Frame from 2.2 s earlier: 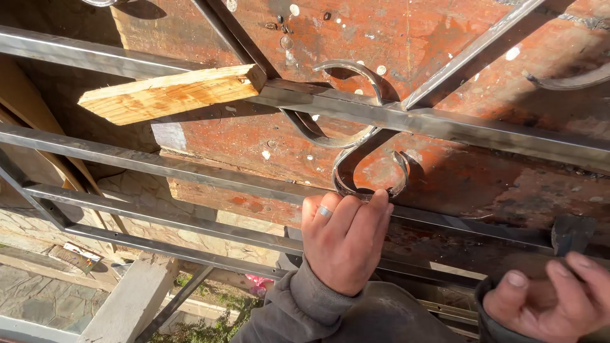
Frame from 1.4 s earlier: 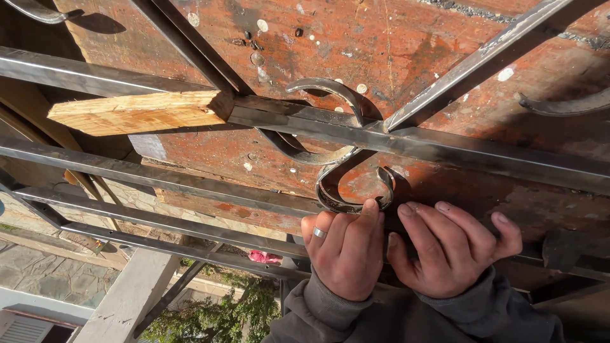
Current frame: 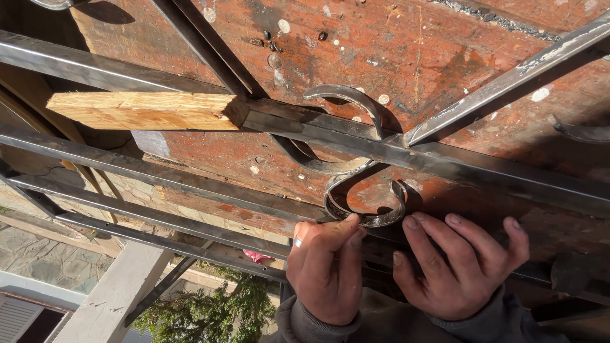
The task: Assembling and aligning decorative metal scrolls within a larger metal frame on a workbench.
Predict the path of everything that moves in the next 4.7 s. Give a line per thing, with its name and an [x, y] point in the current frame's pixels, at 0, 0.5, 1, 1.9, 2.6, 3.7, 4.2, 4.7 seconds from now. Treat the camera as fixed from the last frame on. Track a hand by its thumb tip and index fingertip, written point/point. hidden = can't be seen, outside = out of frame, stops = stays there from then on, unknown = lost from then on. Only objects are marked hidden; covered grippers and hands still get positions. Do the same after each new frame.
left hand: [358, 230]/[354, 219] [361, 234]/[368, 211] [369, 228]/[369, 216] [380, 243]/[381, 211] [369, 225]/[358, 205] [349, 220]/[342, 211] [358, 241]/[349, 236] [343, 240]/[362, 220]
right hand: [400, 250]/[408, 225] [393, 251]/[411, 224] [392, 253]/[409, 223] [396, 254]/[410, 226] [393, 249]/[408, 224] [393, 249]/[410, 223] [386, 247]/[402, 238] [385, 228]/[389, 232]

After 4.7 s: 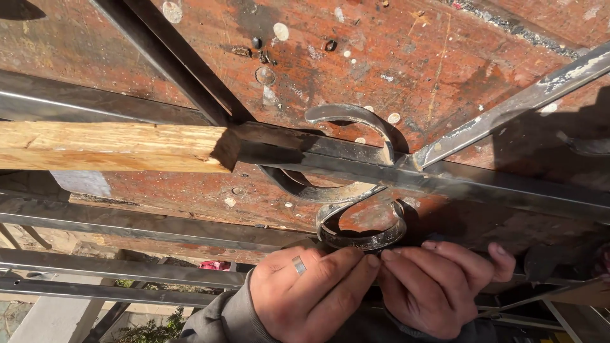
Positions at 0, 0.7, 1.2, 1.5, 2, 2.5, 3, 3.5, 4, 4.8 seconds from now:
S-shaped metal scroll: [360, 195] [345, 200] [346, 201] [344, 201] [345, 202] [345, 203] [345, 203] [346, 204] [344, 204] [342, 201]
left hand: [347, 278]/[371, 255] [352, 242]/[355, 221] [352, 237]/[357, 217] [341, 251]/[350, 230] [350, 246]/[352, 238] [349, 248]/[357, 233] [352, 243]/[358, 232] [352, 245]/[355, 233] [352, 244]/[351, 250] [364, 256]/[358, 242]
right hand: [382, 252]/[389, 257] [390, 236]/[408, 230] [391, 235]/[405, 231] [390, 240]/[405, 236] [388, 239]/[405, 231] [389, 240]/[405, 232] [389, 239]/[405, 232] [387, 238]/[405, 233] [390, 235]/[403, 232] [393, 231]/[401, 227]

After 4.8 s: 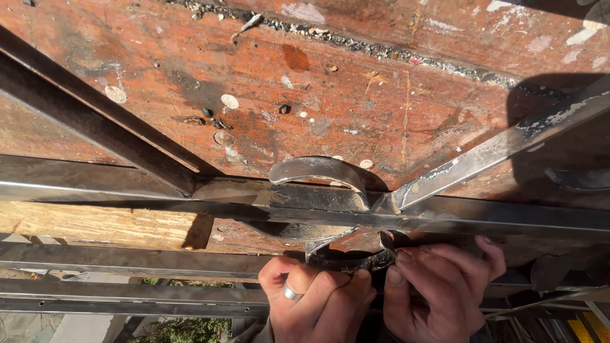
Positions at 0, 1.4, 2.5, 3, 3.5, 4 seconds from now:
S-shaped metal scroll: [338, 236] [350, 228] [462, 157] stops
dark flat scrap piece: [550, 272] [550, 272] [533, 248] outside stops
left hand: [366, 288]/[358, 275] [396, 297]/[392, 290] outside outside/[388, 331] outside [212, 342]/outside
right hand: [396, 259]/[404, 256] [397, 256]/[407, 257] outside unknown

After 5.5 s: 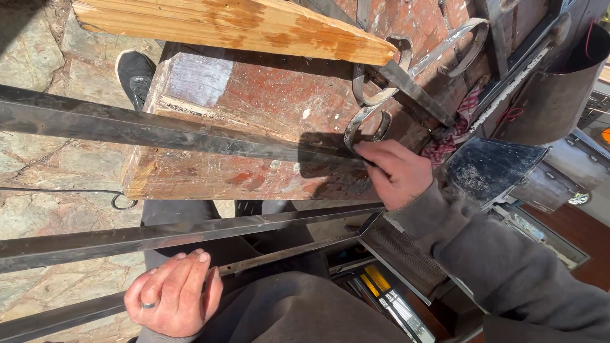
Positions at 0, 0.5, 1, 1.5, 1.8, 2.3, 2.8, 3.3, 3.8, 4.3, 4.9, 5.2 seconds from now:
small rectangular metal shim: [362, 152] [355, 145] [351, 153] [350, 151] [356, 145] [358, 138] [370, 129] [348, 150] [359, 131] [356, 154] [364, 142] [363, 163]
left hand: [209, 266]/[203, 256] [207, 266]/[204, 256] [202, 268]/[198, 255] [204, 267]/[202, 254] [202, 266]/[201, 252] [199, 271]/[197, 254] [194, 271]/[192, 255] [191, 275]/[190, 257] [195, 274]/[193, 255] [193, 273]/[191, 257] [191, 272]/[175, 261] [190, 276]/[177, 265]
right hand: [372, 167]/[359, 151] [358, 158]/[354, 143] [357, 158]/[356, 140] [353, 159]/[352, 140] [345, 171]/[349, 141] [348, 147]/[353, 131] [355, 141]/[358, 132] [363, 140]/[360, 138] [363, 124]/[359, 115] [352, 156]/[351, 143] [358, 160]/[356, 144] [367, 165]/[358, 151]

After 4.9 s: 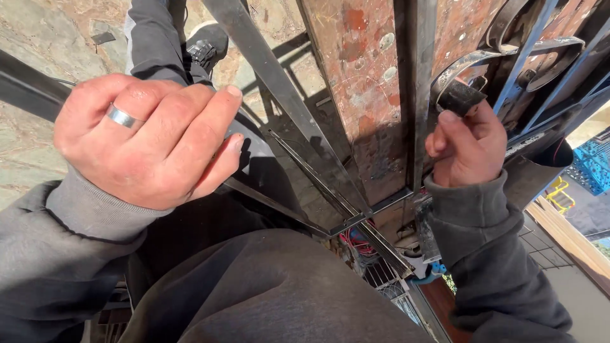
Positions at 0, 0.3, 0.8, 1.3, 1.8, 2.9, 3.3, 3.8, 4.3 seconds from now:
small rectangular metal shim: [460, 97] [440, 124] [432, 128] [439, 130] [440, 130] [445, 122] [455, 121] [382, 160] [423, 83]
left hand: [234, 116]/[227, 79] [209, 133]/[210, 98] [200, 137]/[193, 111] [199, 137]/[199, 114] [195, 135]/[191, 113] [208, 136]/[204, 104] [227, 128]/[217, 87] [388, 173]/[409, 134] [392, 77]/[417, 59]
right hand: [440, 117]/[447, 98] [442, 129]/[447, 106] [442, 117]/[444, 106] [445, 134]/[445, 113] [444, 140]/[445, 110] [458, 113]/[453, 101] [472, 121]/[461, 102] [421, 171]/[429, 164] [454, 111]/[461, 94]

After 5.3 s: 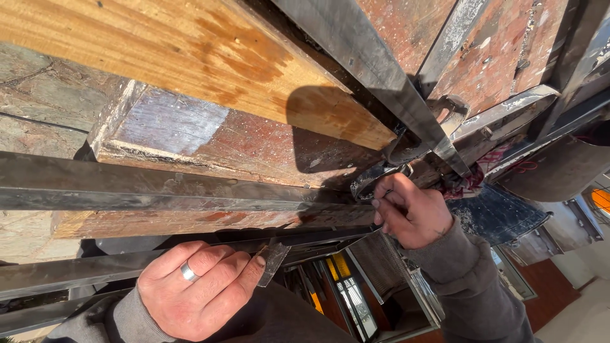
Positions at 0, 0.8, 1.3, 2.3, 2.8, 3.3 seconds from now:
small rectangular metal shim: [272, 263] [271, 263] [270, 263] [452, 237] [414, 204] [403, 198]
left hand: [242, 275]/[255, 258] [242, 279]/[255, 260] [241, 277]/[254, 258] [418, 256]/[455, 247] [410, 217]/[415, 193] [394, 211]/[401, 196]
right hand: [380, 203]/[380, 196] [378, 203]/[379, 191] [381, 202]/[381, 189] [403, 244]/[414, 236] [399, 244]/[406, 234] [405, 246]/[410, 235]

